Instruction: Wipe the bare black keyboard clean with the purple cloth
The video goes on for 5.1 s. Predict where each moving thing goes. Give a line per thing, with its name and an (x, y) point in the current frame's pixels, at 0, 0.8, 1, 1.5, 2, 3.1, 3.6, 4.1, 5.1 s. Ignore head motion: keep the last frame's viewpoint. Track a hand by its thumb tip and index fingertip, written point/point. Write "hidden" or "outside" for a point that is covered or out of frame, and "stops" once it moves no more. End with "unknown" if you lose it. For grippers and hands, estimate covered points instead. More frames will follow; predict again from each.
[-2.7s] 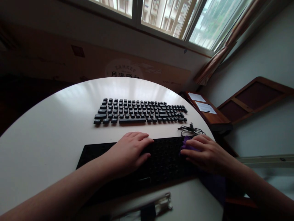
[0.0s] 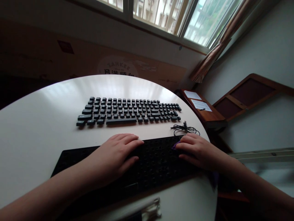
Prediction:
purple cloth: (180, 146) (180, 150) (180, 151) (182, 152) (190, 146) (175, 155) (176, 158) (170, 165) (168, 161)
right hand: (180, 155)/(175, 149) (182, 160)/(179, 155) (183, 160)/(179, 155) (182, 159)/(178, 156) (191, 150)/(191, 149) (178, 162)/(173, 160) (182, 162)/(174, 157) (183, 159)/(173, 157) (179, 161)/(168, 162)

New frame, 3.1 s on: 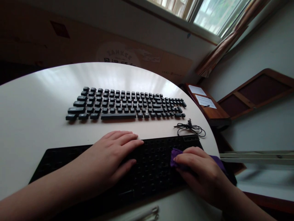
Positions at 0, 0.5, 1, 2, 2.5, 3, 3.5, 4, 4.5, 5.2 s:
purple cloth: (178, 158) (179, 162) (172, 171) (170, 164) (173, 163) (180, 161) (185, 162) (222, 173) (290, 172) (193, 160)
right hand: (181, 167)/(175, 165) (186, 167)/(177, 161) (188, 164)/(176, 162) (182, 166)/(170, 166) (185, 166)/(169, 163) (188, 166)/(174, 159) (195, 163)/(183, 158) (234, 163)/(227, 161) outside/(283, 152) (197, 170)/(187, 160)

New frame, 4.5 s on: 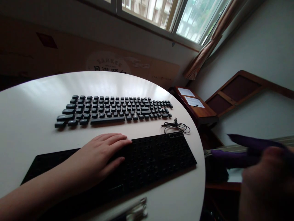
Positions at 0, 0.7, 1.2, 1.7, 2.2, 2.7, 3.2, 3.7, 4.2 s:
purple cloth: (248, 152) (178, 154) (209, 172) (186, 156) (179, 142) (179, 142) (179, 144) (194, 148) (190, 155)
right hand: (252, 149)/(243, 137) (182, 163)/(173, 155) (214, 170)/(206, 169) (183, 154)/(180, 154) (179, 147)/(175, 121) (178, 143)/(175, 122) (178, 145)/(175, 125) (197, 139)/(191, 137) (189, 153)/(185, 147)

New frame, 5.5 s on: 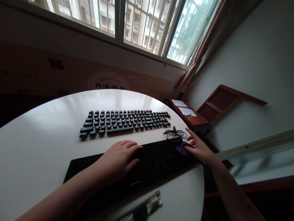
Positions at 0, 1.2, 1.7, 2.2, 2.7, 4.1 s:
right hand: (184, 146)/(185, 129) (188, 150)/(189, 148) (183, 149)/(176, 137) (181, 147)/(175, 137) (184, 152)/(175, 139) (190, 153)/(182, 146)

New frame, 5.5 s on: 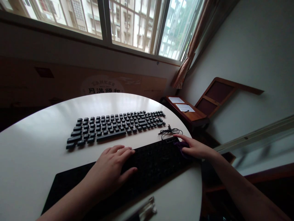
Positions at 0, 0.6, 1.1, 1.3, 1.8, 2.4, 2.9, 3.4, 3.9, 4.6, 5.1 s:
purple cloth: (183, 148) (183, 152) (186, 153) (194, 161) (195, 161) (190, 162) (186, 166) (210, 160) (189, 168) (209, 164) (198, 185)
right hand: (183, 150)/(173, 135) (182, 151)/(173, 136) (185, 155)/(180, 144) (194, 166)/(194, 167) (198, 162)/(192, 161) (194, 169)/(187, 161) (190, 175)/(180, 168) (211, 153)/(210, 150) (191, 176)/(183, 167) (207, 160)/(200, 158) (199, 181)/(197, 185)

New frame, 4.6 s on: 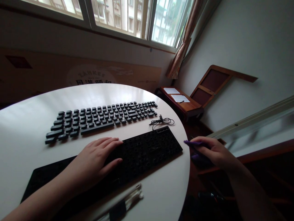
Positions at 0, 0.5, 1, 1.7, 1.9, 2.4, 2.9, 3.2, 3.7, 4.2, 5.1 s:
purple cloth: (197, 151) (184, 172) (168, 146) (169, 145) (168, 144) (166, 142) (180, 151) (176, 147) (171, 144) (174, 148) (187, 140)
right hand: (194, 148)/(188, 146) (184, 168)/(183, 172) (169, 143)/(162, 126) (167, 142)/(160, 129) (169, 145)/(161, 129) (165, 140)/(160, 128) (180, 148)/(180, 150) (176, 144)/(174, 142) (170, 141)/(162, 128) (173, 143)/(164, 127) (189, 131)/(188, 131)

